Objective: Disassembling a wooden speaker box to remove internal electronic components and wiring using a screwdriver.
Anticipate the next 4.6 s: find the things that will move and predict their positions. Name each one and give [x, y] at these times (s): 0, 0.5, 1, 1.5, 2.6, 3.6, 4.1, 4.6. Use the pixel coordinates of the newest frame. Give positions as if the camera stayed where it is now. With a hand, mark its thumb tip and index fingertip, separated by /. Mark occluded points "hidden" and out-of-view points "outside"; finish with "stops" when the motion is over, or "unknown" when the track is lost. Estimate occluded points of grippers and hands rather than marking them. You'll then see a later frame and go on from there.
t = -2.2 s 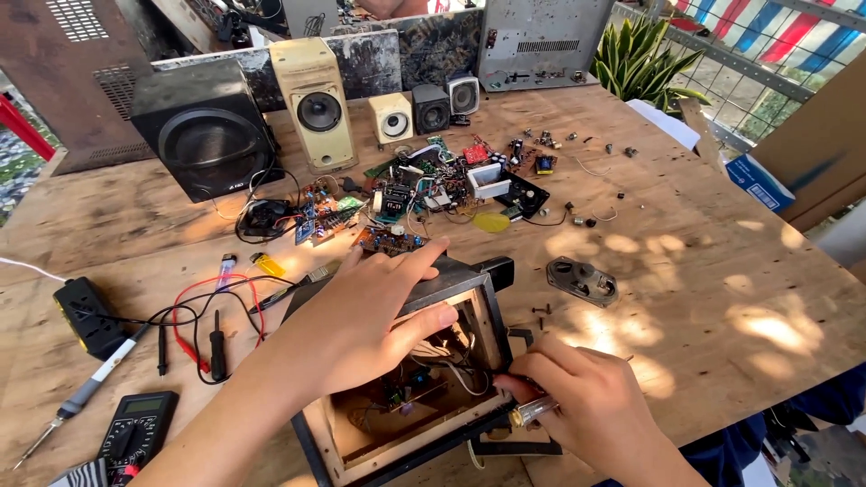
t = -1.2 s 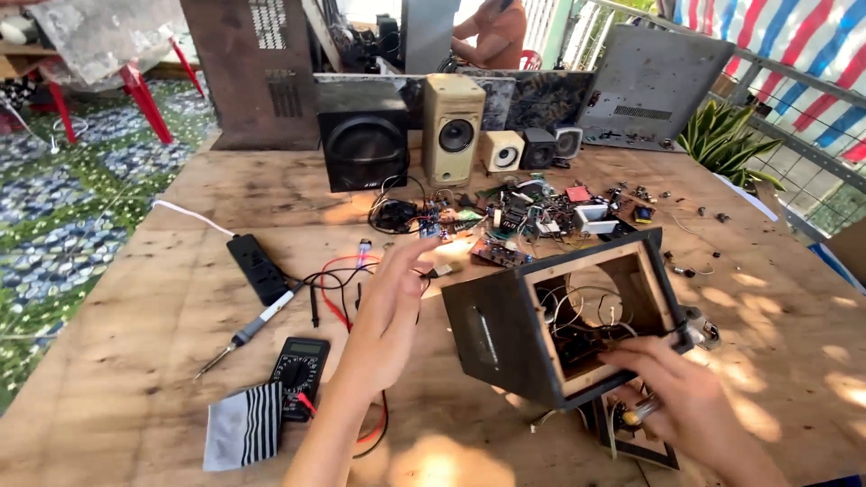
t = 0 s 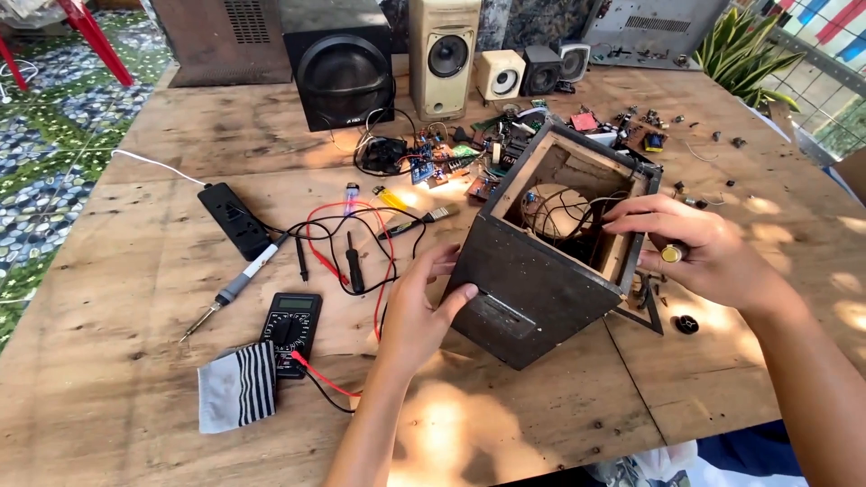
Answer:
black wooden speaker box: [552, 243] [551, 240] [554, 244] [555, 238] [561, 243] [569, 235] [577, 240] [577, 240]
clear-handled tester screwdriver with brass cap: [673, 253] [671, 255] [669, 269] [666, 276] [665, 296] [768, 282] hidden hidden
left hand: [470, 287]/[457, 242] [440, 299]/[454, 291] [521, 322]/[494, 294] [516, 321]/[496, 300] [504, 310]/[472, 306] [460, 383]/[457, 357] [484, 384]/[481, 347] [475, 393]/[471, 355]
right hand: [637, 257]/[610, 233] [635, 256]/[610, 230] [630, 262]/[610, 240] [633, 264]/[608, 244] [627, 272]/[602, 255] [715, 242]/[692, 212] unknown

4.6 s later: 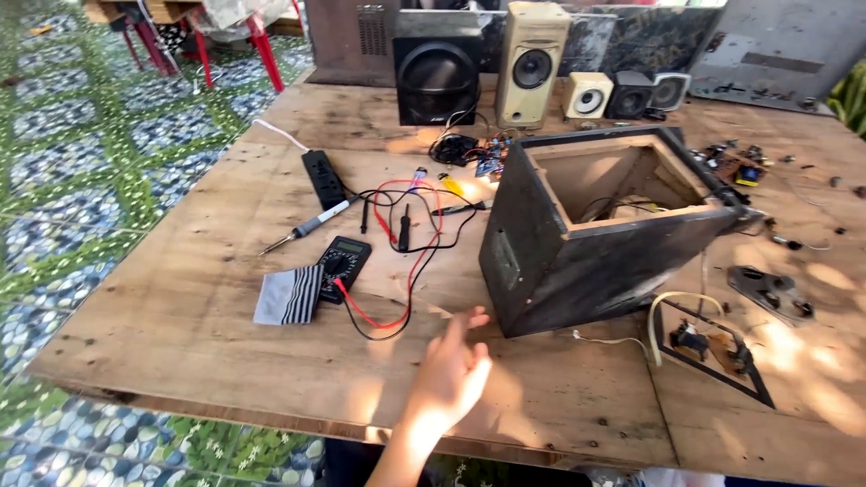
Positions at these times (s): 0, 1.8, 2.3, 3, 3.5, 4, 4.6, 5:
black wooden speaker box: [602, 227] [596, 291] [588, 313] [582, 271] [548, 176] [528, 185] [494, 194] [482, 202]
clear-handled tester screwdriver with brass cap: hidden hidden hidden [728, 346] [614, 194] [769, 260] [719, 281] [861, 234]
black-edged speaker panel with wires: [710, 352] [710, 352] [710, 352] [710, 352] [710, 352] [710, 352] [630, 260] [700, 214]
left hand: [476, 349]/[483, 317] [509, 231]/[512, 201] unknown
right hand: [807, 464]/[794, 462] [661, 368]/[620, 367] [694, 388]/[727, 370] [695, 311]/[694, 284] [582, 186]/[592, 163] [736, 241]/[744, 231] [682, 268]/[677, 289] [816, 218]/[772, 216]

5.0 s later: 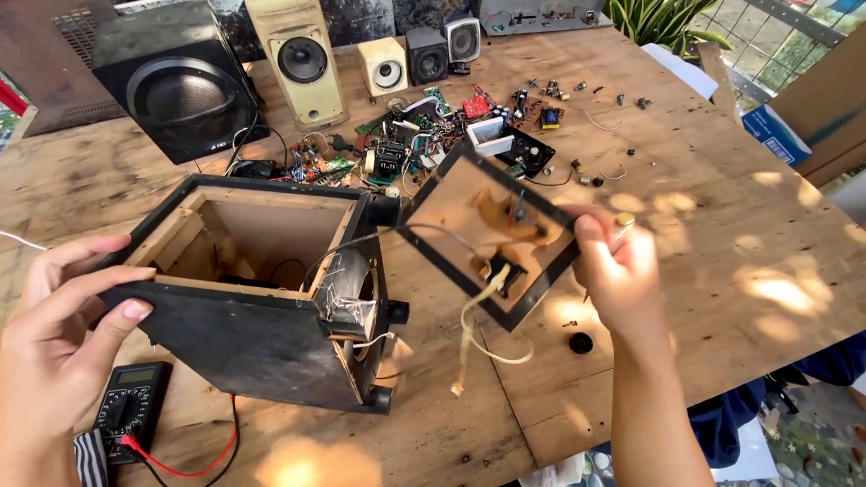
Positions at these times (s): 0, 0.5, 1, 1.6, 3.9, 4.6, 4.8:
black wooden speaker box: [264, 291] [270, 291] [323, 225] [330, 225] [313, 243] [302, 276] [302, 279]
clear-handled tester screwdriver with brass cap: [620, 230] [564, 229] [517, 235] [411, 292] hidden [414, 279] [398, 260]
black-edged speaker panel with wires: [490, 235] [463, 251] [443, 264] [402, 285] stops
left hand: [142, 306]/[144, 273] [279, 291]/[249, 262] [345, 135]/[319, 122] [347, 140]/[330, 124] outside [274, 366]/[214, 339] [278, 365]/[219, 343]
right hand: [582, 222]/[550, 222] [536, 220]/[549, 256] [501, 238]/[513, 253] [373, 337]/[391, 255] [381, 210]/[398, 229] [417, 285]/[410, 300] [377, 267]/[380, 280]

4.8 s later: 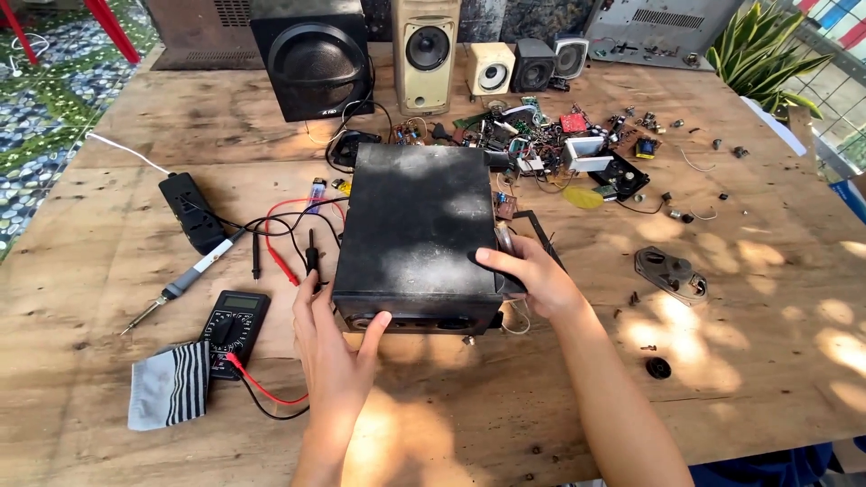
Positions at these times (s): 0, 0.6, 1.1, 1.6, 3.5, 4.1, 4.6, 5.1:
black wooden speaker box: [417, 241] [412, 244] [413, 260] [400, 283] [390, 319] [386, 316] [378, 313] [389, 313]
clear-handled tester screwdriver with brass cap: [505, 243] [488, 328] [465, 397] [531, 397] hidden hidden [593, 363] [604, 366]
black-edged speaker panel with wires: [533, 243] [533, 243] [533, 243] [545, 323] [523, 281] stops
left hand: [384, 313]/[334, 281] [384, 348]/[307, 281] [447, 363]/[389, 171] [412, 394]/[329, 263] [281, 392]/[293, 352] [275, 393]/[300, 354] [259, 329]/[279, 286] [269, 394]/[291, 344]
right hand: [486, 245]/[480, 258] [462, 336]/[480, 315] [461, 398]/[462, 365] [505, 400]/[500, 374] [530, 483]/[544, 477] [610, 362]/[581, 377] [614, 342]/[572, 359] [638, 355]/[593, 358]

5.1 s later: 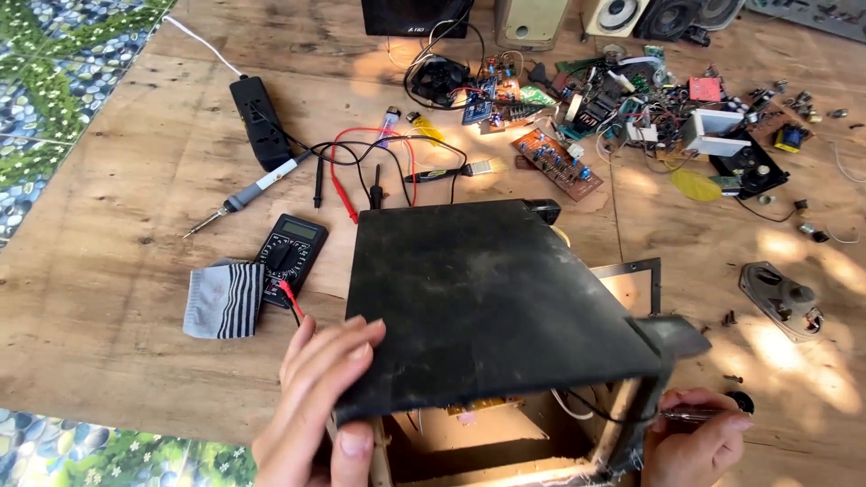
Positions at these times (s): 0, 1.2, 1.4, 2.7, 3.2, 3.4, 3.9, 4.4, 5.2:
black wooden speaker box: [501, 345] [497, 341] [498, 343] [493, 326] [486, 319] [486, 295] [485, 284] [480, 275] [482, 272]
clear-handled tester screwdriver with brass cap: [697, 413] [693, 416] [694, 417] [680, 429] [676, 427] [675, 428] [687, 398] [710, 382] [474, 332]
left hand: [349, 425]/[373, 350] [350, 453]/[369, 376] [350, 449]/[370, 375] [347, 281]/[356, 232] [341, 273]/[352, 226] [346, 225]/[362, 187] [347, 207]/[363, 172] [341, 193]/[360, 159] [335, 188]/[363, 155]
right hand: [750, 417]/[681, 398] [735, 421]/[675, 399] [735, 422]/[673, 399] [730, 436]/[665, 416] [729, 435]/[665, 415] [732, 440]/[668, 417] [729, 421]/[694, 391] [741, 405]/[732, 386] [459, 340]/[447, 301]

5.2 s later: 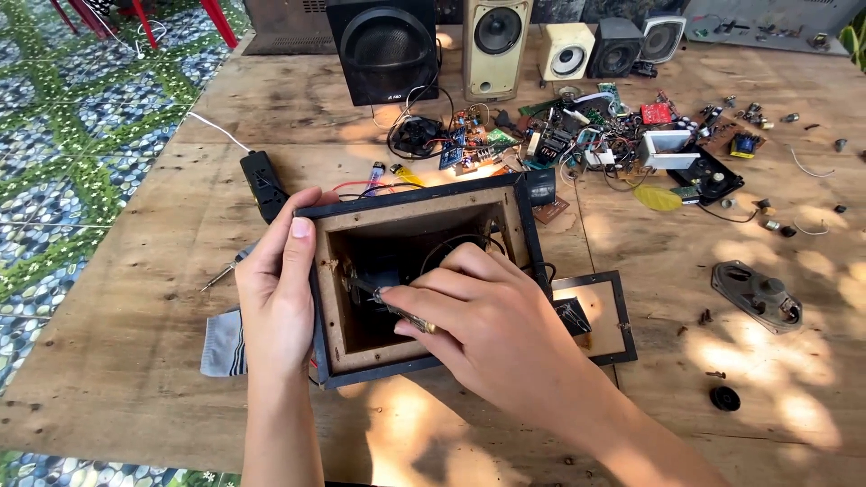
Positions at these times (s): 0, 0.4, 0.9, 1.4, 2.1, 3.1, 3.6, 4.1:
black wooden speaker box: [426, 277] [423, 280] [419, 276] [423, 288] [428, 303] [427, 294] [422, 295] [418, 296]
clear-handled tester screwdriver with brass cap: [410, 317] [399, 302] [495, 263] [510, 286] [462, 285] [567, 273] [534, 270] [517, 264]
left hand: [302, 221]/[325, 197] [301, 226]/[324, 198] [284, 222]/[316, 193] [449, 403]/[446, 374] [441, 380]/[457, 375] [434, 370]/[451, 361] unknown
right hand: [399, 324]/[386, 294] [390, 307]/[372, 282] [486, 275]/[486, 248] [517, 295]/[517, 270] [438, 288]/[464, 281] [483, 292]/[477, 319] [459, 299]/[457, 311] [454, 289]/[449, 300]

